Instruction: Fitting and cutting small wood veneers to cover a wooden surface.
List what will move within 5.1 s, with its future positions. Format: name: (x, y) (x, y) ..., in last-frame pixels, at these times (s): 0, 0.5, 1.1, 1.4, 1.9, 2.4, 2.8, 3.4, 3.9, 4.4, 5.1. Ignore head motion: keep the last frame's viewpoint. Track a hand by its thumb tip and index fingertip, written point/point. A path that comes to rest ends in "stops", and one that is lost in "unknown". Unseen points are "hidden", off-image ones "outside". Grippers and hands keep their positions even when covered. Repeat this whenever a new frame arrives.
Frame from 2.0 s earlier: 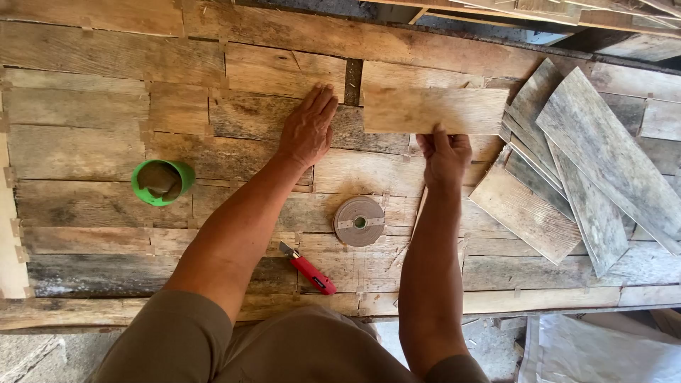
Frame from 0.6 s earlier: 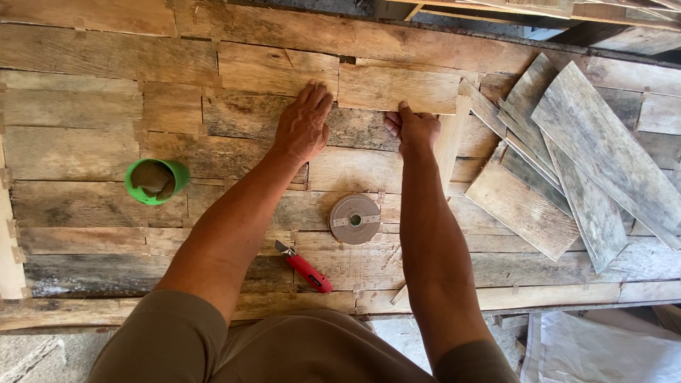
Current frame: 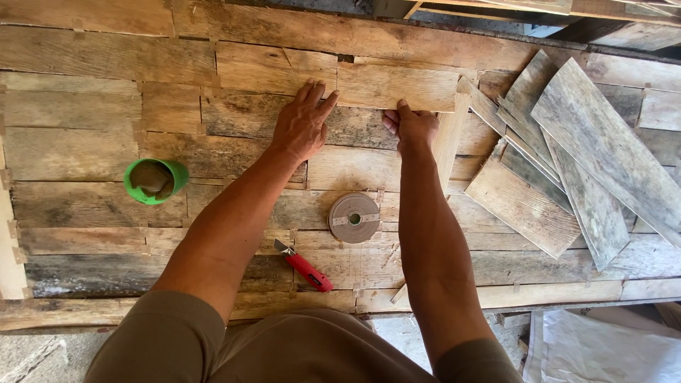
light rectangular veneer sheet: (397, 87) (397, 88) (396, 86) (395, 85) (393, 85) (392, 87) (394, 86) (392, 84) (396, 82) (389, 75) (397, 46)
red utility knife: (305, 267) (305, 267) (305, 267) (305, 267) (305, 267) (305, 267) (303, 263) (323, 256) (342, 249) (354, 266) (356, 266)
left hand: (324, 125)/(335, 90) (322, 123)/(336, 93) (314, 114)/(335, 93) (319, 97)/(334, 89) (320, 95)/(326, 100) (326, 89)/(336, 76) (331, 85)/(338, 78) (322, 89)/(328, 90) (341, 99)/(331, 99) (340, 67)/(349, 59) (351, 84)/(350, 81)
right hand: (402, 100)/(400, 106) (401, 99)/(398, 107) (400, 100)/(399, 105) (399, 98)/(398, 105) (397, 97)/(394, 101) (400, 132)/(398, 131) (300, 273)/(315, 259) (318, 270)/(327, 254) (331, 258)/(338, 246) (337, 276)/(346, 262) (338, 273)/(346, 257)

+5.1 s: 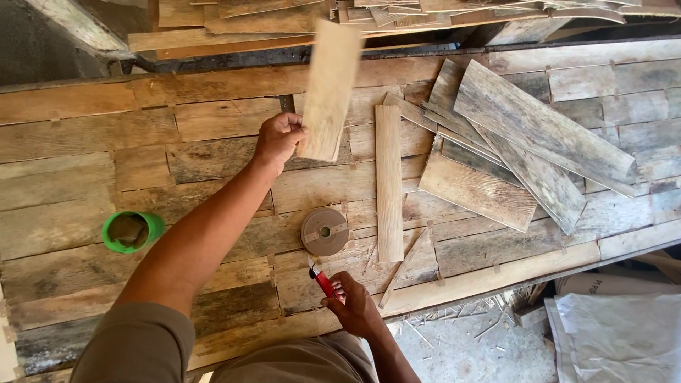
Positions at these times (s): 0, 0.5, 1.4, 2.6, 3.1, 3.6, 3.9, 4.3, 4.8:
light rectangular veneer sheet: (329, 91) outside outside hidden hidden hidden hidden hidden hidden
red utility knife: (325, 283) (336, 284) (350, 295) (560, 321) (610, 277) (635, 217) outside outside outside
left hand: (306, 129)/(304, 127) (284, 36)/(268, 35) (262, 119)/(269, 134) (397, 270)/(346, 264) unknown
right hand: (323, 300)/(330, 283) (332, 299)/(340, 284) (347, 308)/(351, 295) (552, 327)/(546, 321) (606, 278)/(595, 276) (629, 218)/(618, 217) outside outside outside

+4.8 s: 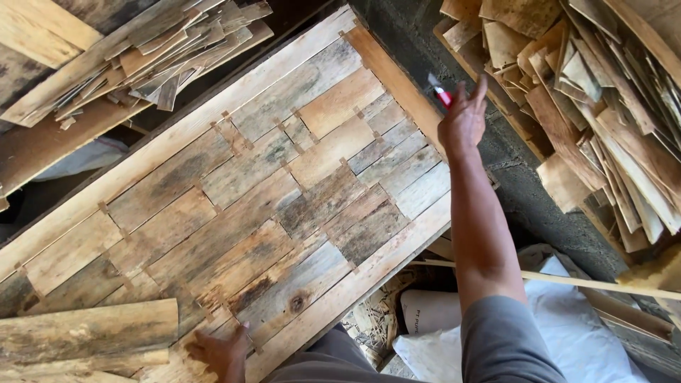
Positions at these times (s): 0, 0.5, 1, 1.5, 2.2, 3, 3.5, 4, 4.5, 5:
red utility knife: (443, 95) (473, 94) (400, 145) (307, 288) outside outside outside outside outside outside
small square veneer piece: (502, 45) (514, 61) (426, 81) (281, 228) outside outside outside outside outside outside
left hand: (246, 340)/(193, 354) (241, 339)/(186, 355) (253, 352)/(200, 376) (229, 375)/(211, 377) outside outside outside outside outside outside
right hand: (458, 112)/(460, 84) (496, 119)/(504, 74) (416, 133)/(429, 105) (314, 262)/(305, 243) outside outside outside outside outside outside

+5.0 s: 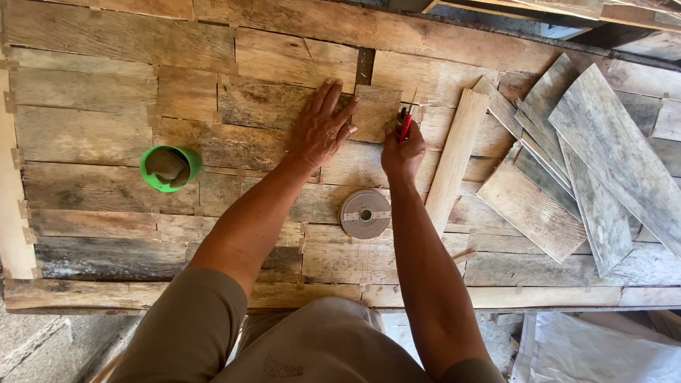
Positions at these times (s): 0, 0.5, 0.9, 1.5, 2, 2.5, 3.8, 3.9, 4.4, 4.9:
red utility knife: (405, 126) (398, 121) (398, 121) (409, 122) (370, 113) (371, 113) (370, 108) (370, 110) (382, 124) (455, 209)
left hand: (357, 126)/(358, 93) (355, 123)/(359, 92) (356, 123)/(359, 91) (356, 124)/(359, 92) (355, 125)/(355, 94) (355, 125)/(357, 93) (357, 121)/(356, 90) (356, 121)/(356, 90) (350, 111)/(346, 86) (356, 130)/(346, 110)
right hand: (390, 124)/(397, 117) (390, 124)/(399, 118) (389, 124)/(397, 117) (398, 130)/(417, 110) (374, 124)/(379, 104) (374, 134)/(380, 105) (377, 137)/(370, 105) (378, 138)/(371, 109) (383, 131)/(389, 113) (424, 214)/(456, 211)

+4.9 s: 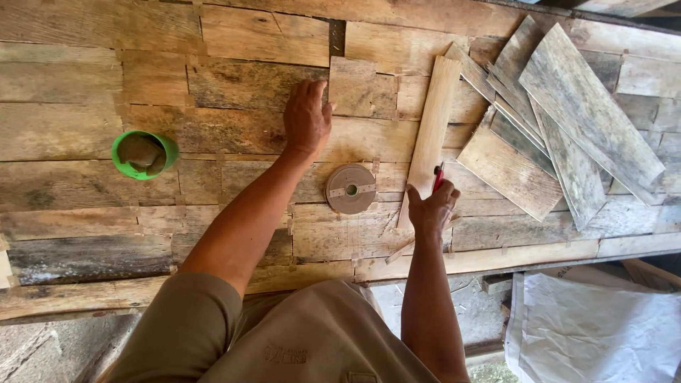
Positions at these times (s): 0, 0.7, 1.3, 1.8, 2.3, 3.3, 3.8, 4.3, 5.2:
red utility knife: (438, 179) (448, 185) (460, 200) (451, 223) (439, 225) (437, 222) (429, 219) (404, 207) (365, 181)
small square veneer piece: (351, 87) (351, 87) (351, 87) (351, 87) (349, 67) (376, 79) (353, 113) (351, 116) (340, 116)
brown paper tape roll: (350, 189) (366, 189) (266, 147) (259, 140) stops
long narrow pale wood strip: (430, 140) (454, 127) (468, 148) (465, 167) (453, 166) (452, 163) (442, 159) (403, 152) (360, 135)
left hand: (335, 105)/(323, 84) (368, 210)/(372, 162) (289, 165)/(246, 112) (338, 89)/(316, 68) (331, 72)/(318, 56) (356, 93)/(372, 30) (324, 126)/(369, 116) (337, 147)/(349, 103) (334, 139)/(341, 103)
right hand: (409, 186)/(440, 181) (416, 194)/(448, 188) (428, 210)/(458, 201) (419, 228)/(450, 220) (406, 230)/(439, 221) (403, 226)/(434, 219) (397, 225)/(429, 215) (375, 217)/(406, 206) (338, 197)/(373, 173)

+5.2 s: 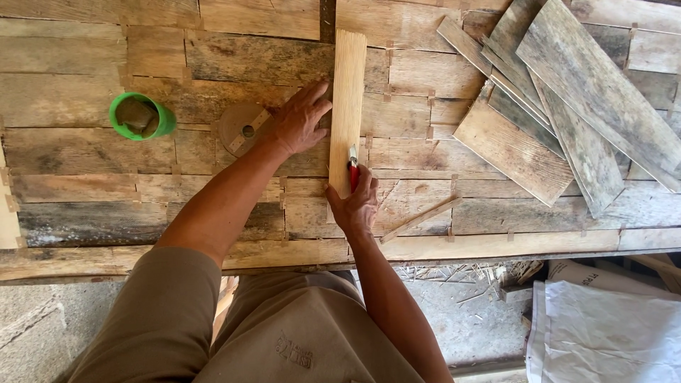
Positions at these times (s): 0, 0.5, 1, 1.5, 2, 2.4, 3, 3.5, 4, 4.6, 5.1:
red utility knife: (353, 173) (351, 168) (379, 143) (376, 119) (375, 115) (375, 114) (393, 134) (385, 116) stops
small square veneer piece: (328, 109) (361, 106) (359, 113) (360, 105) stops
left hand: (325, 133)/(331, 98) (320, 115)/(332, 78) (345, 137)/(337, 97) (350, 132)/(332, 87) (353, 126)/(331, 93) (344, 122)/(331, 92) stops
right hand: (326, 189)/(362, 166) (326, 187)/(359, 161) (367, 147)/(377, 153) (361, 129)/(377, 133) (359, 126)/(376, 131) (358, 125)/(375, 130) (382, 140)/(407, 127) (364, 130)/(368, 114) stops

